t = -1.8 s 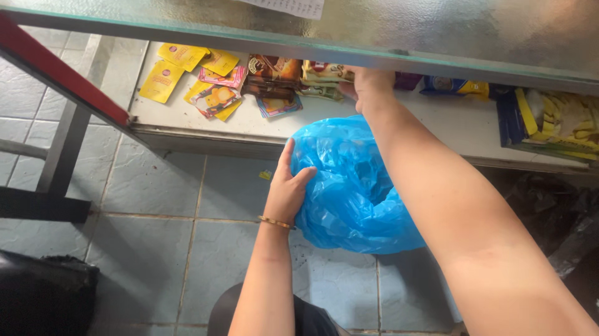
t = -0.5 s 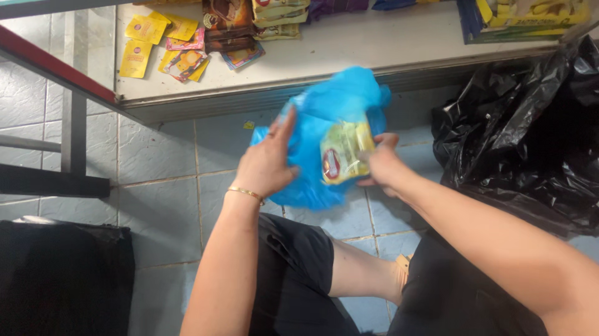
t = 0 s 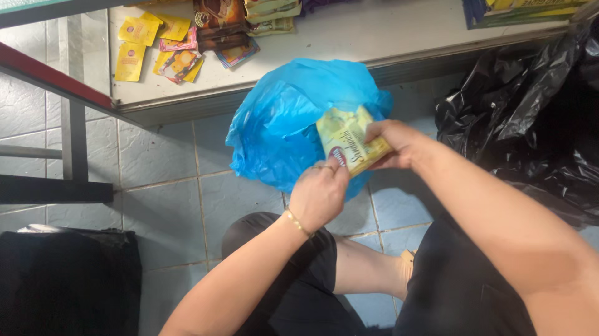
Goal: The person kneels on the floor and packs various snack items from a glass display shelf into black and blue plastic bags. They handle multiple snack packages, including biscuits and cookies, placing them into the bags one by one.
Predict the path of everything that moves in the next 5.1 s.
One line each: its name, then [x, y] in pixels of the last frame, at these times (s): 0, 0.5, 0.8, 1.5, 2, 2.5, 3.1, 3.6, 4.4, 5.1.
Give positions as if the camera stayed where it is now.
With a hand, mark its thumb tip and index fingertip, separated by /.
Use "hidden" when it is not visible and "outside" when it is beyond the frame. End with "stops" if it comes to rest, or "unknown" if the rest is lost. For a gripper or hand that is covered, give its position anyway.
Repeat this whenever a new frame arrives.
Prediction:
blue plastic bag: [301, 126] [313, 125] [345, 122] [329, 131] [335, 144] [335, 144] [335, 144] [352, 147] [327, 127] [324, 138]
yellow Roma Sandwichi biscuit pack: [351, 140] [375, 129] [355, 127] [356, 138] stops
yellow Roma Sandwichi biscuit pack: [272, 6] [272, 6] [272, 6] [272, 6] [272, 6] [277, 4] [386, 61] [354, 145] [328, 148] [328, 148]
yellow Roma Sandwichi biscuit pack: [273, 16] [273, 16] [273, 16] [273, 16] [273, 16] [273, 16] [273, 16] [273, 16] outside [258, 9]
left hand: [338, 185]/[338, 181] [336, 173]/[337, 150] [362, 198]/[356, 194] [338, 96]/[303, 65] [297, 85]/[292, 75] [283, 13]/outside [324, 119]/[316, 99] [307, 131]/[305, 92] [278, 114]/[281, 85] [279, 127]/[275, 95]
right hand: [364, 139]/[357, 140] [390, 119]/[375, 120] [360, 132]/[356, 124] [362, 137]/[369, 105] [338, 70]/[335, 70] outside [453, 50]/[436, 47] [372, 161]/[378, 149] outside [280, 6]/[284, 15]

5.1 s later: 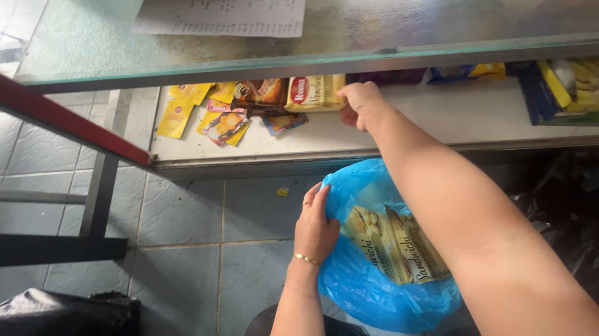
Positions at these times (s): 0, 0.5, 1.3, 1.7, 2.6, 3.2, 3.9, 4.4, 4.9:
blue plastic bag: [386, 247] [383, 251] [402, 250] [398, 257] [387, 271] [385, 269] [347, 231] [350, 224] [369, 230]
yellow Roma Sandwichi biscuit pack: [315, 92] [318, 96] [498, 257] [398, 271] [371, 256] [369, 232] [345, 217] stops
yellow Roma Sandwichi biscuit pack: [325, 102] [325, 102] [325, 102] [325, 102] [325, 102] [325, 102] [325, 102] [317, 85] [479, 221]
left hand: [329, 219]/[327, 185] [340, 222]/[332, 187] [343, 243]/[328, 183] [348, 235]/[349, 178] [359, 285]/[348, 232] [368, 269]/[367, 223] [311, 207]/[316, 176] [328, 198]/[324, 169] [317, 211]/[322, 173]
right hand: [337, 88]/[339, 97] [325, 97]/[328, 102] [554, 222]/[524, 223] [386, 287]/[392, 249] [366, 274]/[380, 242] [360, 267]/[365, 249] [340, 111]/[348, 104] [342, 70]/[342, 71] [560, 212]/[514, 207]

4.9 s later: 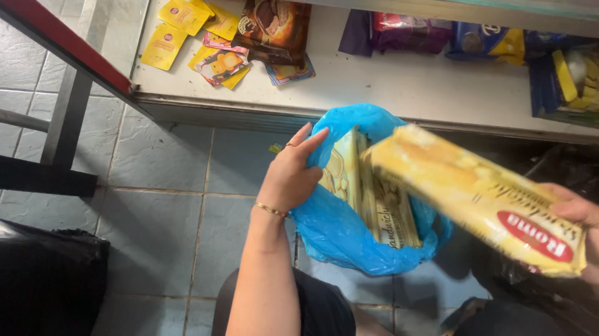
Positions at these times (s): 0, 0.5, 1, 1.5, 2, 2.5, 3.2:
blue plastic bag: [365, 196] [351, 196] [329, 193] [317, 202] [324, 208] [337, 202] [350, 204]
yellow Roma Sandwichi biscuit pack: [477, 201] [340, 175] [295, 170] stops
brown chocolate Sandwichi biscuit pack: [273, 24] [273, 24] [273, 24] [272, 28] [299, 72] [354, 122] [343, 196]
left hand: [312, 172]/[325, 133] [320, 184]/[324, 133] [295, 144]/[287, 108] [293, 145]/[284, 109] [290, 146]/[284, 112] [292, 148]/[287, 110] [275, 180]/[280, 132]
right hand: [550, 205]/[506, 196] [350, 236]/[347, 195] [335, 97]/[333, 97] [289, 51]/[304, 51] [362, 94]/[354, 94] [411, 141]/[390, 140] [379, 218]/[371, 202]

